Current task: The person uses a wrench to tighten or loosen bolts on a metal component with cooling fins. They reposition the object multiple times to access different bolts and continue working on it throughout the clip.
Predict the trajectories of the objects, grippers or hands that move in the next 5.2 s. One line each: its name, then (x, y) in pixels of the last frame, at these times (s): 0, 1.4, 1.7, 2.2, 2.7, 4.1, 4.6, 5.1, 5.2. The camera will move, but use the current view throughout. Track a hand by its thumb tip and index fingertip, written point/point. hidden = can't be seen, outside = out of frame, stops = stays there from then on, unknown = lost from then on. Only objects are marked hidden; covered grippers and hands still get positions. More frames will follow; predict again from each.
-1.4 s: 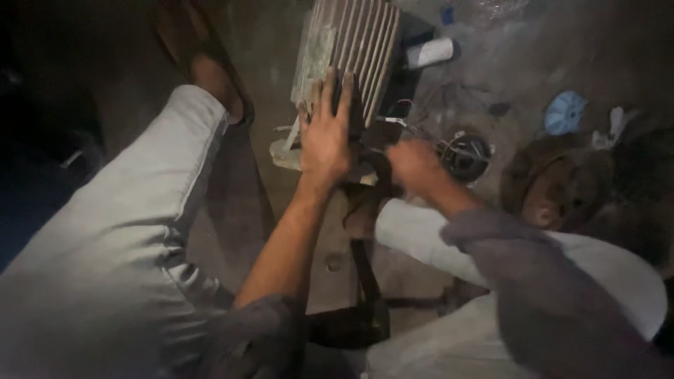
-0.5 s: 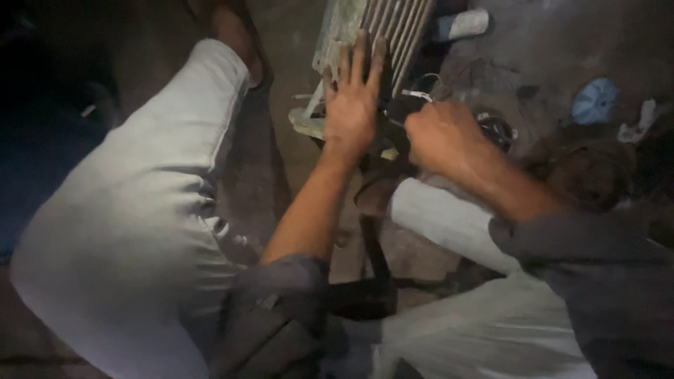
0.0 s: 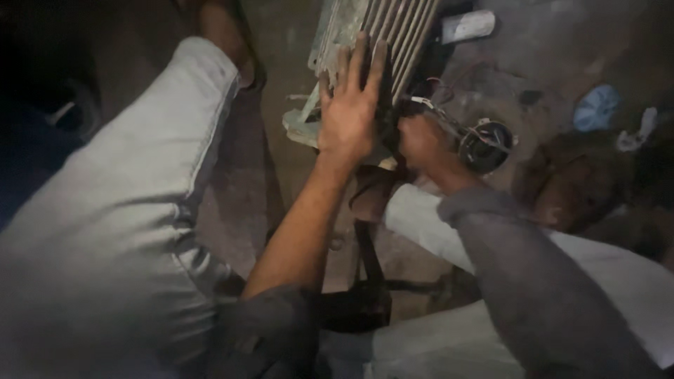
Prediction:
metal wrench: (397, 124) (399, 129) (393, 129) (398, 129) (392, 128) (381, 123) (396, 134) (385, 122) (392, 125)
left hand: (370, 116)/(377, 42) (357, 101)/(373, 31) (359, 103)/(372, 36) (357, 111)/(367, 37) (366, 116)/(368, 39) (355, 115)/(367, 42) (354, 102)/(368, 37) (356, 108)/(369, 38) (352, 109)/(368, 39)
right hand: (403, 137)/(403, 132) (415, 155)/(420, 148) (413, 154)/(413, 150) (412, 158)/(416, 153) (401, 140)/(396, 123) (391, 137)/(390, 134) (412, 158)/(415, 147) (396, 145)/(393, 136) (401, 143)/(401, 136)

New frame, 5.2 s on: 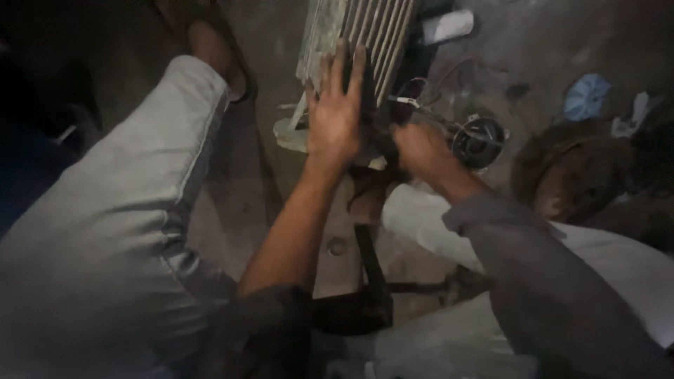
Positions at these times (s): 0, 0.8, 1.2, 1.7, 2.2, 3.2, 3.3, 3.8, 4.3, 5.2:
left hand: (349, 116)/(358, 48) (351, 113)/(358, 48) (351, 111)/(358, 47) (364, 115)/(360, 45) (358, 115)/(359, 48) (364, 115)/(359, 48) (364, 115)/(357, 48) (366, 117)/(359, 50) (365, 116)/(358, 51) (364, 127)/(359, 54)
right hand: (401, 146)/(400, 139) (389, 144)/(390, 138) (407, 156)/(414, 151) (393, 145)/(394, 145) (410, 159)/(414, 150) (391, 139)/(392, 133) (388, 134)/(386, 130) (411, 157)/(414, 149) (400, 145)/(399, 140) (404, 157)/(403, 143)

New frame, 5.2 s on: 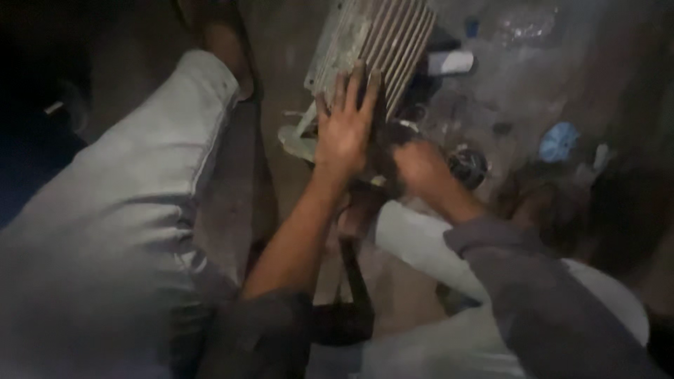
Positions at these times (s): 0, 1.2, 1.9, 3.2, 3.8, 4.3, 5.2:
left hand: (366, 142)/(373, 73) (362, 130)/(374, 70) (367, 130)/(374, 71) (364, 123)/(371, 73) stops
right hand: (398, 176)/(398, 162) (392, 168)/(393, 159) (390, 161)/(392, 157) (394, 167)/(396, 160) (389, 168)/(394, 172) (401, 168)/(400, 157) (400, 169)/(404, 166)

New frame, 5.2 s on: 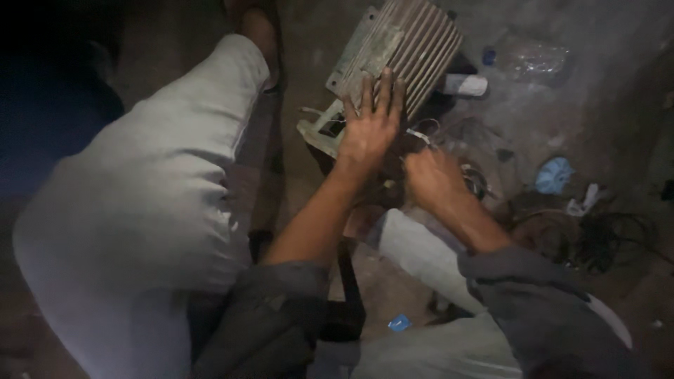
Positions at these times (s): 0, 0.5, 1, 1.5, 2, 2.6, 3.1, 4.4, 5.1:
metal wrench: (404, 160) (404, 155) (402, 164) (403, 163) (399, 163) (404, 164) (400, 159) outside outside
left hand: (383, 129)/(396, 81) (379, 139)/(396, 83) (373, 143)/(394, 85) (376, 147)/(392, 87) (376, 140)/(393, 84) (385, 139)/(393, 86) (371, 143)/(392, 83) (341, 130)/(312, 142) (350, 149)/(340, 139)
right hand: (413, 177)/(416, 174) (391, 167)/(393, 157) (413, 180)/(414, 174) (408, 178)/(413, 176) (403, 183)/(406, 175) (413, 183)/(416, 176) (399, 163)/(389, 161) outside outside

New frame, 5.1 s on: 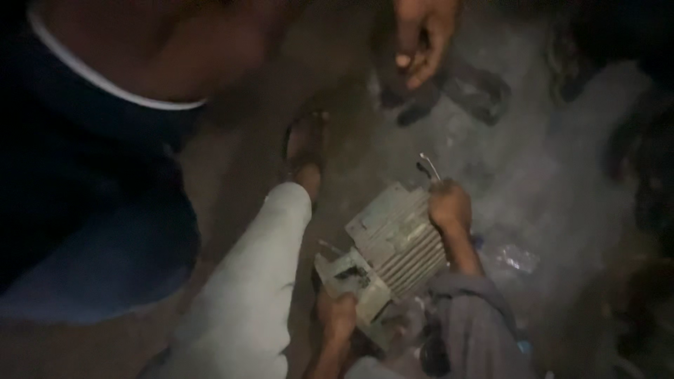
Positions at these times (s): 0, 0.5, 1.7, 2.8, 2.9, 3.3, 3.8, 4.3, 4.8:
finned metal motor housing: (395, 247) (407, 241) (402, 278) (402, 280) (403, 282) (414, 283) (414, 278) (405, 276) (400, 273)
metal wrench: (436, 177) (487, 205) (482, 267) (479, 283) (481, 281) (489, 262) (494, 314) (505, 314) (502, 321)
left hand: (349, 296)/(341, 280) (363, 315)/(344, 293) (347, 335)/(336, 314) (353, 355)/(346, 345) (358, 354)/(348, 337) (356, 353)/(348, 305) (372, 263)/(370, 259) (363, 265)/(356, 258) (357, 269)/(348, 262)
right hand: (434, 184)/(440, 185) (483, 203)/(476, 213) (482, 264)/(469, 262) (480, 271)/(467, 265) (480, 271)/(467, 266) (493, 258)/(490, 260) (496, 334)/(498, 321) (514, 340)/(514, 331) (510, 343)/(509, 340)

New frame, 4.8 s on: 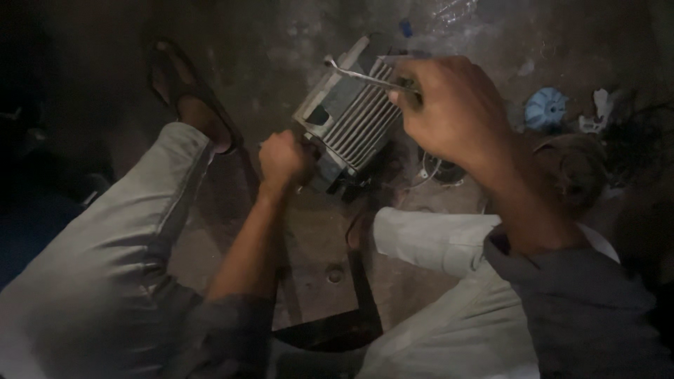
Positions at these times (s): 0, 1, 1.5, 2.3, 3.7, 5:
finned metal motor housing: (345, 121) (352, 114) (355, 117) (361, 118) (372, 108) (365, 116)
metal wrench: (376, 81) (373, 88) (337, 117) (288, 88) (355, 172) (302, 96)
left hand: (304, 148)/(294, 148) (309, 136)/(306, 139) (315, 132)/(307, 125) (315, 140)/(314, 143) (326, 130)/(325, 128) (321, 144)/(316, 144)
right hand: (394, 94)/(401, 93) (398, 104)/(399, 90) (351, 117)/(333, 99) (281, 89)/(294, 82) (389, 207)/(375, 193) (281, 79)/(294, 78)

